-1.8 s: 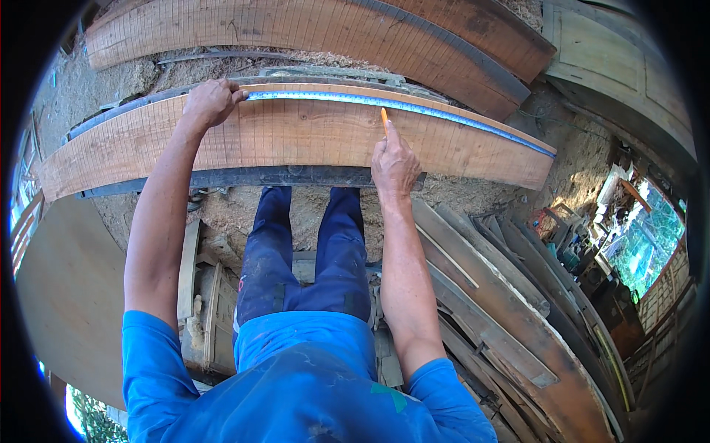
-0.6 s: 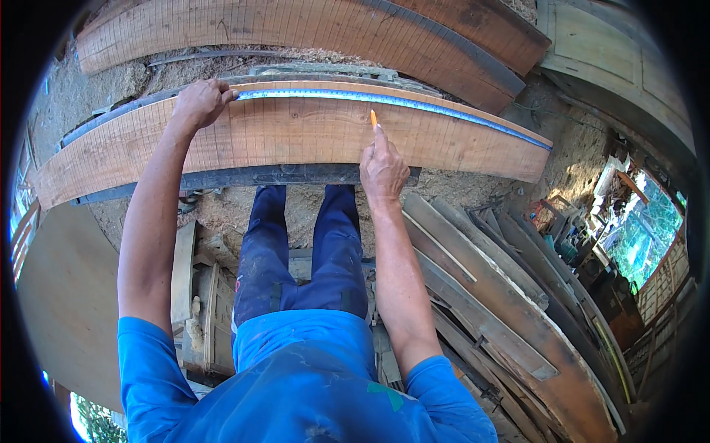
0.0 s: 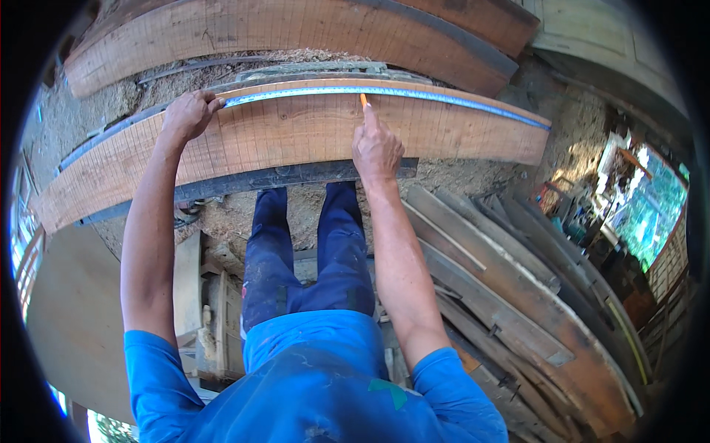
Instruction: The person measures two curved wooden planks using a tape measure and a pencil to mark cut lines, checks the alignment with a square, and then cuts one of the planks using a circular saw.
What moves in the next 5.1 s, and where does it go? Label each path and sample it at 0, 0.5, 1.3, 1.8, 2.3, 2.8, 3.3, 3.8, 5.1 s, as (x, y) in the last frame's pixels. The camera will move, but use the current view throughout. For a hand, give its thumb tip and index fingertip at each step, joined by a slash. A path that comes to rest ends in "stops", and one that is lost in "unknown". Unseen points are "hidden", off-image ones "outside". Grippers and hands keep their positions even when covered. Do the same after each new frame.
white tape measure with blue blade: (209, 105) (205, 107) (124, 221) (88, 215) (79, 208) (91, 197) (103, 191) (95, 199) (97, 197)
orange pencil: (364, 102) (355, 219) (417, 211) (412, 135) (394, 113) (416, 112) (422, 105) (155, 162) (114, 174)
left hand: (223, 101)/(212, 104) (220, 104)/(208, 107) (133, 221)/(132, 220) (92, 215)/(92, 216) (92, 206)/(92, 207) (100, 188)/(98, 192) (103, 182)/(101, 185) (108, 180)/(105, 183) (101, 180)/(105, 179)
right hand: (364, 129)/(372, 108) (358, 238)/(365, 218) (409, 228)/(408, 212) (381, 135)/(396, 127) (368, 121)/(373, 119) (396, 122)/(399, 119) (403, 118)/(406, 116) (164, 181)/(151, 168) (110, 176)/(106, 173)

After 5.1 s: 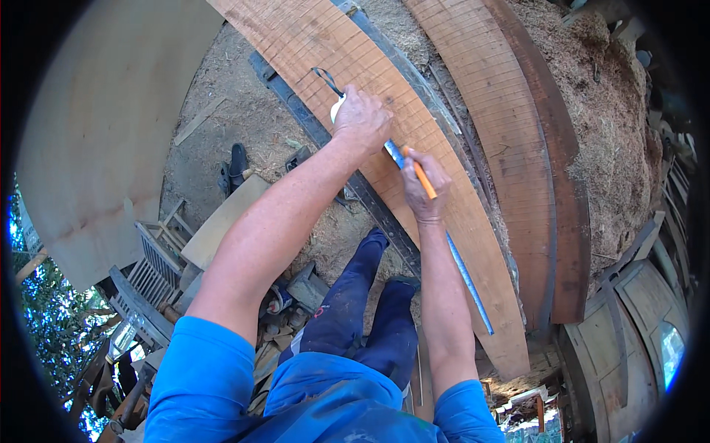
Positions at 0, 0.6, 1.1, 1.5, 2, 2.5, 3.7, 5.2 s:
white tape measure with blue blade: (343, 111) (337, 113) (347, 220) (370, 261) (420, 214) (420, 186) (395, 162) hidden
orange pencil: (420, 175) (454, 199) (491, 248) (507, 272) (493, 246) (493, 246) (484, 239) hidden
left hand: (379, 122)/(375, 120) (384, 132)/(374, 121) (357, 225)/(348, 217) (375, 241)/(378, 252) (396, 182)/(413, 190) (392, 156)/(411, 164) (382, 132)/(396, 140) (332, 386)/(310, 370)
right hand: (409, 160)/(412, 152) (441, 175)/(444, 168) (444, 318)/(443, 314) (499, 270)/(510, 264) (485, 237)/(497, 233) (484, 237)/(495, 233) (479, 233)/(491, 230) (470, 340)/(472, 334)

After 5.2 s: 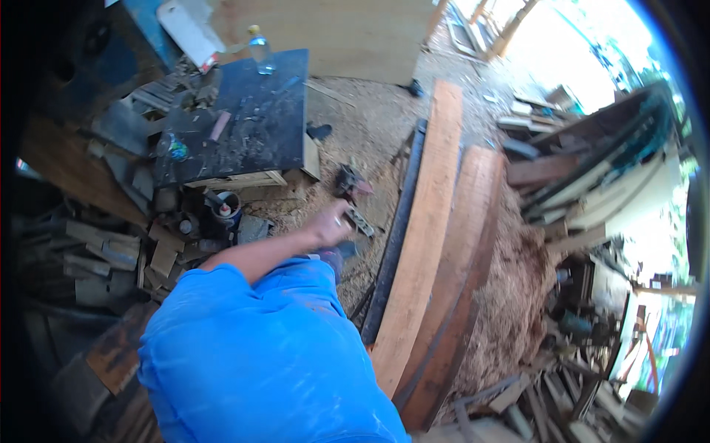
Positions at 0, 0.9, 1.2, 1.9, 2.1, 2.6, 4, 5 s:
left hand: (350, 226)/(349, 206) (269, 109)/(275, 93) (343, 162)/(360, 151) (374, 314)/(380, 315) (362, 296)/(368, 291) (377, 329)/(380, 323) outside/(373, 429) outside
right hand: (361, 349)/(362, 349) (271, 165)/(274, 165) (308, 204)/(312, 203) (217, 349)/(215, 346) (244, 333)/(245, 329) (293, 414)/(293, 413) unknown

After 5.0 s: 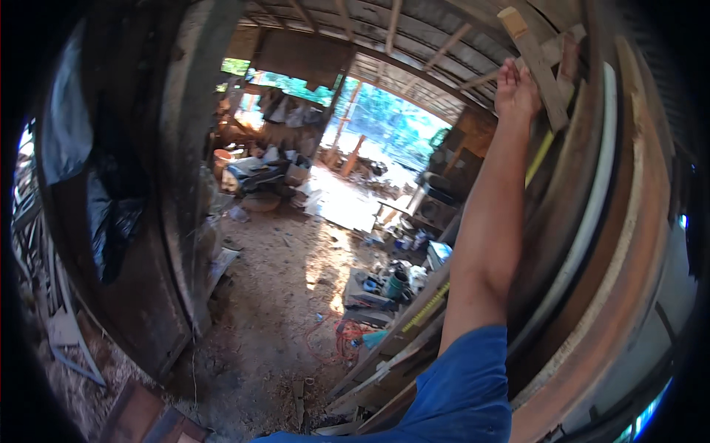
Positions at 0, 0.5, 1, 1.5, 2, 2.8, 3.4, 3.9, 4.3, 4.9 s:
grey wooden square with diagonal brace: (540, 64) (172, 289) hidden hidden hidden hidden hidden hidden hidden hidden
left hand: outside (144, 422)/(135, 409) unknown
right hand: (528, 66)/(523, 61) (199, 298)/(187, 285) unknown

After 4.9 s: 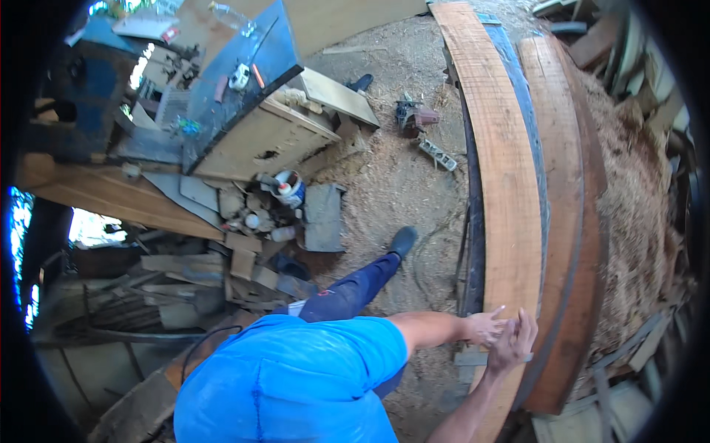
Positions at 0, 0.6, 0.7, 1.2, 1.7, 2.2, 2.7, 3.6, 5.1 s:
orange pencil: (259, 75) (267, 75) (264, 75) (481, 242) (491, 386) (490, 380) (517, 376) (536, 377) (483, 374)
grey wooden square with diagonal brace: (479, 358) (502, 345) (506, 343) (528, 328) (517, 386) (513, 382) (507, 370) (504, 365) (495, 323)
left hand: (486, 346)/(505, 342) (353, 265)/(357, 239) (346, 257)/(348, 232) (426, 285)/(450, 277) (454, 333)/(494, 340) (459, 329)/(495, 341) (461, 322)/(496, 336) (460, 328)/(496, 341) (425, 281)/(454, 265)
right hand: (516, 322)/(524, 311) (277, 93)/(281, 86) (278, 86)/(283, 85) (471, 241)/(478, 241) (482, 378)/(493, 379) (479, 371)/(492, 372) (509, 365)/(517, 365) (537, 364)/(534, 362) (460, 369)/(475, 375)

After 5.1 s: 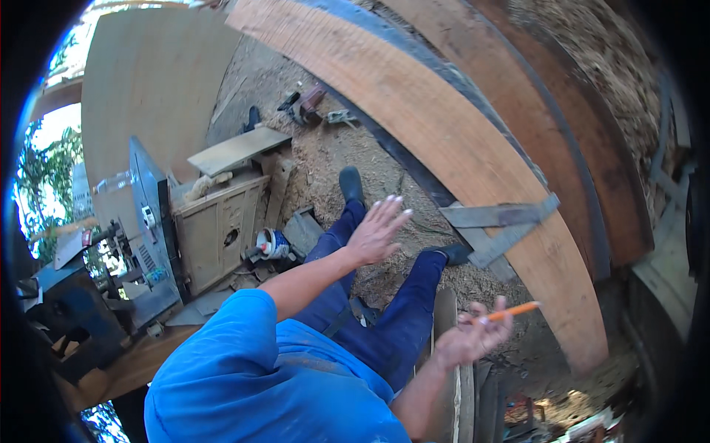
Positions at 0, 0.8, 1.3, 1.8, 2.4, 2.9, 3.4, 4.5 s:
red and grey circular saw: (303, 106) (303, 106) (319, 108) (283, 131) (387, 307) (489, 341) (481, 306) (479, 307)
left hand: (398, 248)/(408, 213) (302, 220)/(301, 210) (295, 214)/(292, 208) (297, 223)/(297, 220) (372, 186)/(380, 160) (454, 235)/(508, 211) unknown
right hand: (482, 318)/(507, 311) (289, 141)/(291, 135) (334, 132)/(334, 126) (272, 169)/(278, 159) (347, 308)/(382, 301) (447, 352)/(470, 348) (440, 324)/(468, 315) (454, 314)/(468, 315)

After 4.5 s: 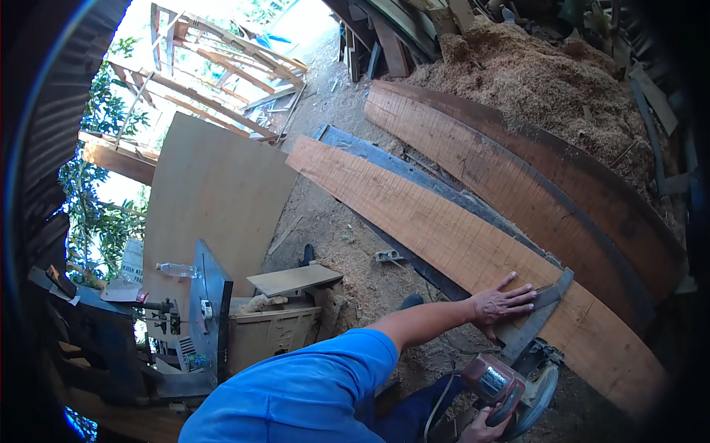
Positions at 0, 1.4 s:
red and grey circular saw: (510, 388) (534, 362)
right hand: (489, 404)/(505, 405) (510, 391)/(519, 386)

